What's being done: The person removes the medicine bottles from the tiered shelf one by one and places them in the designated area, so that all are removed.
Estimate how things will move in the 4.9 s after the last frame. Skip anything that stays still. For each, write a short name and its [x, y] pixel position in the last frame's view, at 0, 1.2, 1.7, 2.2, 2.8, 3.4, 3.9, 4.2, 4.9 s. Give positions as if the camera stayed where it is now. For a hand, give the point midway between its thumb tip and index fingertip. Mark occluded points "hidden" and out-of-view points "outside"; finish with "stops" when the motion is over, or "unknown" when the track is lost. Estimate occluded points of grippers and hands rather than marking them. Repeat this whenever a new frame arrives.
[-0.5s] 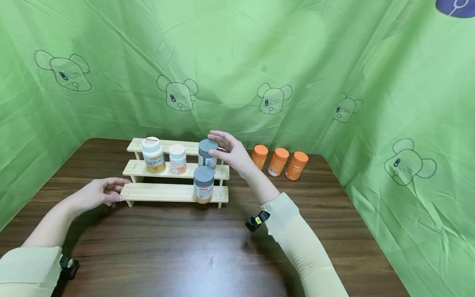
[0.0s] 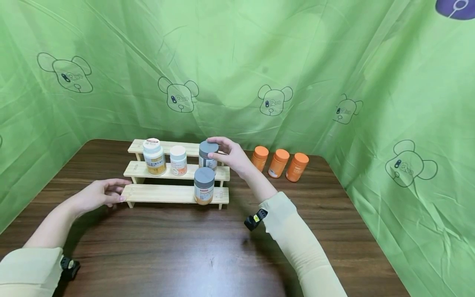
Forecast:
gray-capped supplement bottle: [209, 155] [216, 155] [227, 155] [241, 160] [253, 168] [258, 173] [260, 175] stops
right hand: [206, 147] [215, 142] [226, 142] [241, 147] [253, 157] [260, 163] [261, 166] [262, 167] [264, 163]

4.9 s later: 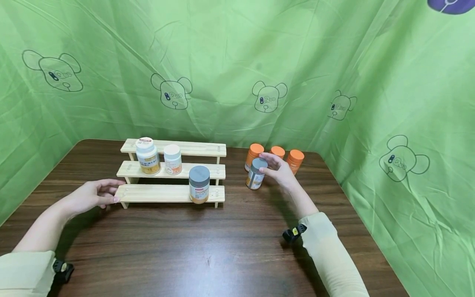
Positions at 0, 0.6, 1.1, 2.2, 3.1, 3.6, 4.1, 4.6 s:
right hand: [260, 161] [264, 154] [259, 146] [230, 128] [187, 130] [172, 139] [167, 146] [168, 151]

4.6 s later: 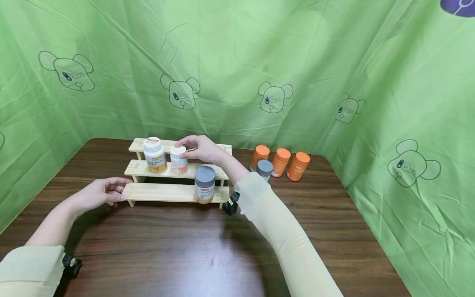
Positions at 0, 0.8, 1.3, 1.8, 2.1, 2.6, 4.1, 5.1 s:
small white bottle with orange label: [179, 159] [182, 157] [190, 150] [201, 144] [211, 143] [228, 143] [282, 153] [290, 168]
right hand: [175, 151] [178, 147] [186, 140] [199, 134] [210, 132] [227, 132] [288, 143] [294, 161]

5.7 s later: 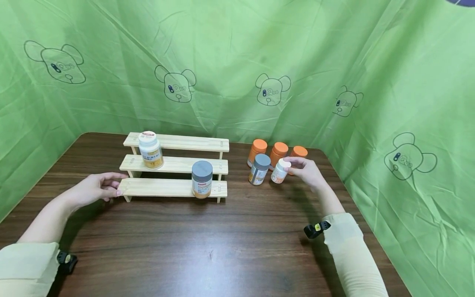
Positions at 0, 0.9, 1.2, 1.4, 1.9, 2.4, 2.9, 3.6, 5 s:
right hand: [284, 164] [279, 169] [279, 167] [279, 167] [286, 159] [283, 149] [276, 138] [256, 121] [177, 118]

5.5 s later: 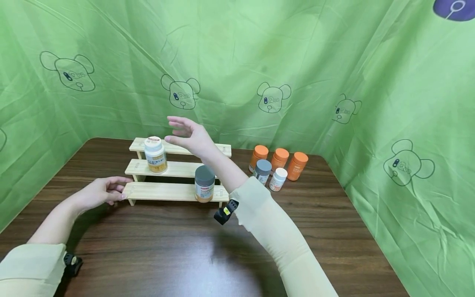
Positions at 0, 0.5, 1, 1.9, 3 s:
large white bottle with yellow label: [156, 155] [156, 155] [155, 155] [155, 154] [170, 145]
right hand: [162, 127] [151, 136] [147, 140] [145, 140] [160, 129]

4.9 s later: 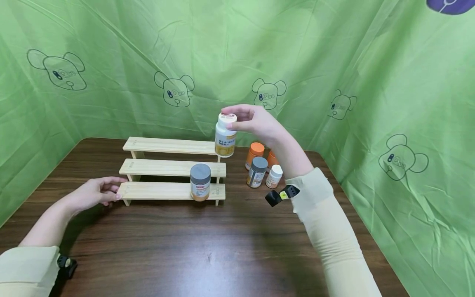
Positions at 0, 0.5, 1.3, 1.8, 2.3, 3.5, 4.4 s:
large white bottle with yellow label: [226, 135] [244, 138] [277, 143] [293, 149] [303, 157] [297, 174] [295, 177]
right hand: [223, 118] [244, 122] [280, 128] [298, 135] [309, 145] [301, 164] [300, 168]

